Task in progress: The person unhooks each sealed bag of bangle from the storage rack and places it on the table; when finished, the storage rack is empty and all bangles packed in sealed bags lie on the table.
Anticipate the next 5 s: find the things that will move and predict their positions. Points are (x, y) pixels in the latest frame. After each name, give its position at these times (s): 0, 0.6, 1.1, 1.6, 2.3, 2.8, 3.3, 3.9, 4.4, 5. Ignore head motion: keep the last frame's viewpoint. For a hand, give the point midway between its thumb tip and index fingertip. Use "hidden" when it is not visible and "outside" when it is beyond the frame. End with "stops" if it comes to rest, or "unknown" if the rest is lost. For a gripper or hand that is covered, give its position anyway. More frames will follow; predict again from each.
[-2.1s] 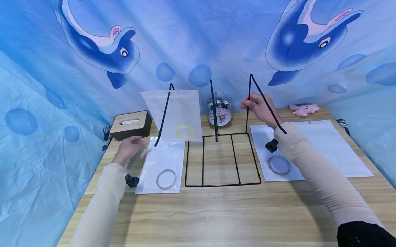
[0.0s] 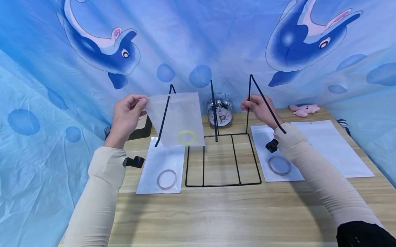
sealed bag with yellow bangle: (178, 121) (177, 124) (176, 132) (172, 145) (167, 159) (162, 169) (151, 184) (135, 188) (121, 185) (115, 178)
left hand: (142, 98) (140, 106) (137, 117) (132, 127) (126, 140) (120, 147) (112, 161) (98, 161) (90, 155) (90, 148)

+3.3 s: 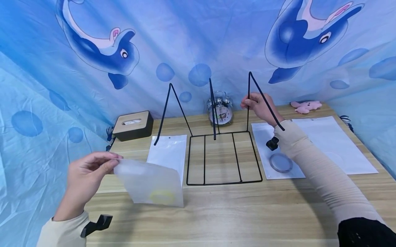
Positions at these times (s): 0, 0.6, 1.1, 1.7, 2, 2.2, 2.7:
sealed bag with yellow bangle: (152, 183) (136, 187) (123, 184) (117, 178) (118, 173) (121, 172) (127, 168)
left hand: (112, 160) (99, 161) (91, 155) (92, 148) (94, 145) (98, 144) (106, 142)

